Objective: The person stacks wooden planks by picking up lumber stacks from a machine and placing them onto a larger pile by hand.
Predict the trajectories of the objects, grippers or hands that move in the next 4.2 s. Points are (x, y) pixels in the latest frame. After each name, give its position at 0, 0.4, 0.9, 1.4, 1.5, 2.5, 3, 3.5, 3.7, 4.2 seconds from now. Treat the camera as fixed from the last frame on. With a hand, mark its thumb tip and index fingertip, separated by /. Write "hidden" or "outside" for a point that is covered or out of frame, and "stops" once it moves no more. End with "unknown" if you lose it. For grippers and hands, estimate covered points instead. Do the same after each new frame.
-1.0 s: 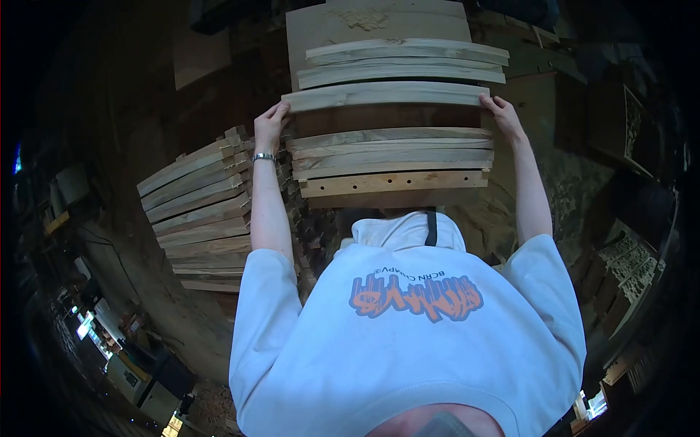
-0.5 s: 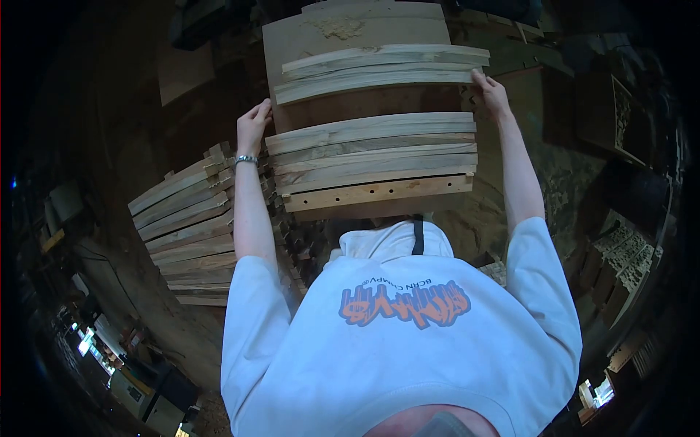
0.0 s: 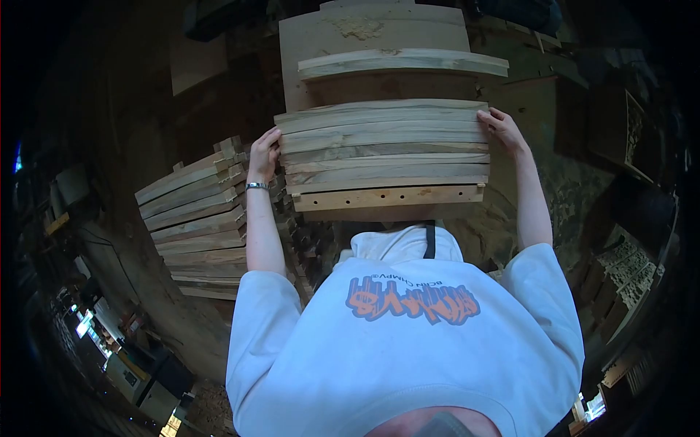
stack of curved wooden planks: (386, 167) (386, 167) (387, 149) (381, 137) (381, 144) outside outside outside outside (378, 78)
curved wooden plank: (402, 59) (402, 59) (382, 90) (381, 78) (381, 82) hidden hidden hidden hidden hidden
sliding table with wooden fence: (381, 93) (381, 93) (381, 93) (379, 106) (378, 110) outside outside outside outside (374, 57)
left hand: (274, 129)/(280, 125) (270, 98)/(280, 101) (275, 112)/(278, 109) (278, 105)/(273, 101) (284, 108)/(265, 97) outside unknown
right hand: (478, 112)/(479, 110) (502, 69)/(491, 73) (481, 99)/(476, 101) (468, 103)/(477, 99) (453, 110)/(486, 95) (346, 27)/(360, 7) unknown

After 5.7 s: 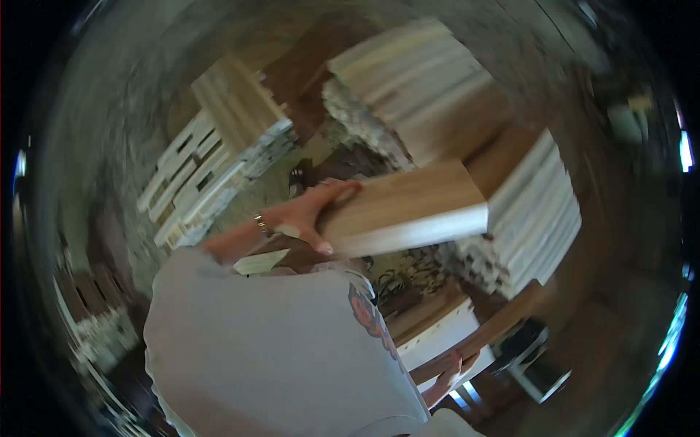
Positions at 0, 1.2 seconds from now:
stack of curved wooden planks: (394, 210) (239, 120)
small bundle of wooden planks: (481, 344) (251, 84)
left hand: (331, 252)/(363, 185) (217, 133)/(222, 134)
right hand: (459, 338)/(474, 333) (247, 100)/(262, 77)

